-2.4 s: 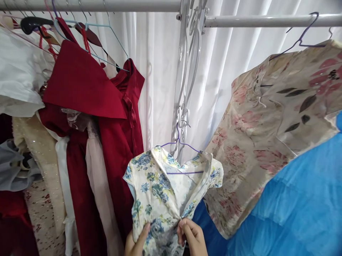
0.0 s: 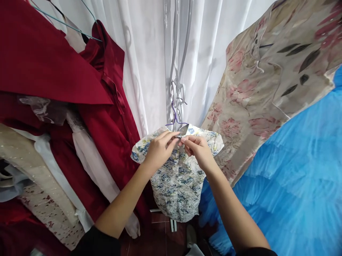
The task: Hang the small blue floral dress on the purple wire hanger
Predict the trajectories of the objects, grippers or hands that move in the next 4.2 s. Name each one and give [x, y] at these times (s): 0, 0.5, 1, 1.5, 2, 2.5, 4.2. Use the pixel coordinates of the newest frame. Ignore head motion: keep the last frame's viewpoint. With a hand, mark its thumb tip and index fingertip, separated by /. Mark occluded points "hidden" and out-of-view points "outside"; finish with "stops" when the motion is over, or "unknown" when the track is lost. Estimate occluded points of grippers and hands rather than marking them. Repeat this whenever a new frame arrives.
small blue floral dress: [176, 174] [170, 160] [178, 194] [181, 245] [184, 227] [167, 191] [175, 183]
left hand: [176, 140]/[180, 135] [124, 131]/[126, 134] [150, 177]/[152, 180] [194, 217]/[199, 208] [158, 210]/[157, 211] [130, 160]/[132, 156] [135, 148]/[136, 144]
right hand: [182, 137]/[180, 146] [177, 167]/[177, 176] [188, 207]/[191, 216] [184, 233]/[182, 227] [204, 211]/[204, 205] [193, 153]/[189, 144] [227, 139]/[208, 143]

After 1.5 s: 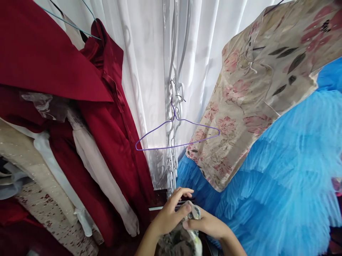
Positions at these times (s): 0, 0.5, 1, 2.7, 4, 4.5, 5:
small blue floral dress: [181, 235] [183, 219] [167, 186] [174, 178] hidden hidden [168, 182]
left hand: [192, 208]/[197, 200] [157, 205]/[157, 206] [130, 158]/[131, 153] [136, 145]/[136, 141] unknown
right hand: [183, 224]/[181, 219] [202, 202]/[202, 198] [191, 150]/[187, 141] [223, 136]/[205, 140] [232, 255]/[183, 199] [230, 216]/[203, 196] [188, 195]/[183, 191]

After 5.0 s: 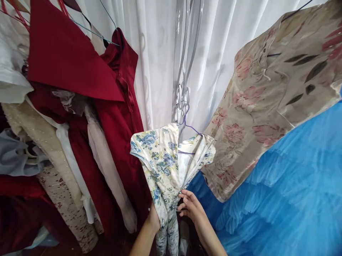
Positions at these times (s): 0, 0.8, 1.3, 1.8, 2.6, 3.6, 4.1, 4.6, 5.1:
small blue floral dress: [167, 181] [172, 176] [176, 174] [181, 166] [184, 158] [182, 158] [177, 157] [181, 176] [190, 196]
right hand: [184, 197]/[181, 193] [183, 195]/[185, 204] [183, 198]/[186, 205] [191, 158]/[192, 165] [193, 135]/[192, 140] [188, 134]/[189, 142] [182, 158]/[186, 162] [186, 186]/[186, 184] [195, 179]/[194, 183]

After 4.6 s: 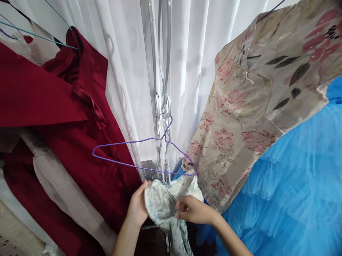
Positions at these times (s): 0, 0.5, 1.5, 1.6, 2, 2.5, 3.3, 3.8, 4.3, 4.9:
small blue floral dress: [171, 206] [184, 241] [164, 198] [162, 193] [166, 189] [164, 191] hidden hidden [168, 211] [169, 214]
purple wire hanger: [152, 153] [152, 153] [152, 153] [152, 153] [152, 153] [170, 141] hidden hidden [161, 148] [154, 150]
left hand: [151, 182]/[152, 187] [185, 228]/[187, 216] [114, 173]/[113, 177] [110, 165]/[112, 168] [134, 146]/[132, 141] [146, 150]/[146, 145] unknown
right hand: [178, 218]/[179, 214] [188, 218]/[187, 221] [193, 148]/[187, 145] [193, 147]/[187, 144] [191, 148]/[186, 144] [205, 156]/[204, 164] [246, 241]/[226, 242] [222, 231]/[205, 238] [214, 233]/[196, 240] [174, 219]/[181, 231]

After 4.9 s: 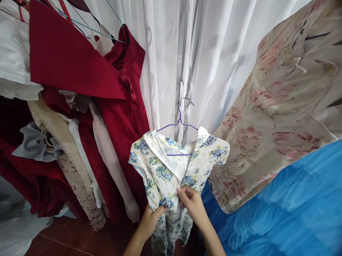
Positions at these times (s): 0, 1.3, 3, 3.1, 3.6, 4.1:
small blue floral dress: [174, 185] [183, 170] [184, 176] [186, 180] [187, 215] [183, 221]
left hand: [164, 206]/[164, 193] [184, 195]/[184, 200] [146, 155]/[146, 155] [151, 157]/[152, 156] [197, 179]/[200, 182] [156, 212]/[151, 213]
right hand: [178, 188]/[181, 199] [186, 180]/[187, 189] [186, 168]/[189, 176] [196, 172]/[198, 181] [187, 199]/[187, 203] [205, 202]/[211, 212]

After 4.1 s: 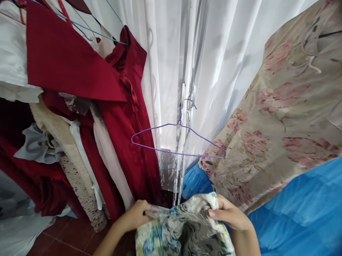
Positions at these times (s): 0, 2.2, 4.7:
small blue floral dress: [184, 231] [182, 178] [174, 177]
left hand: [155, 219]/[150, 219] [138, 148]/[138, 146] [164, 189]/[170, 185]
right hand: [208, 213]/[215, 224] [241, 158]/[229, 159] [192, 196]/[185, 201]

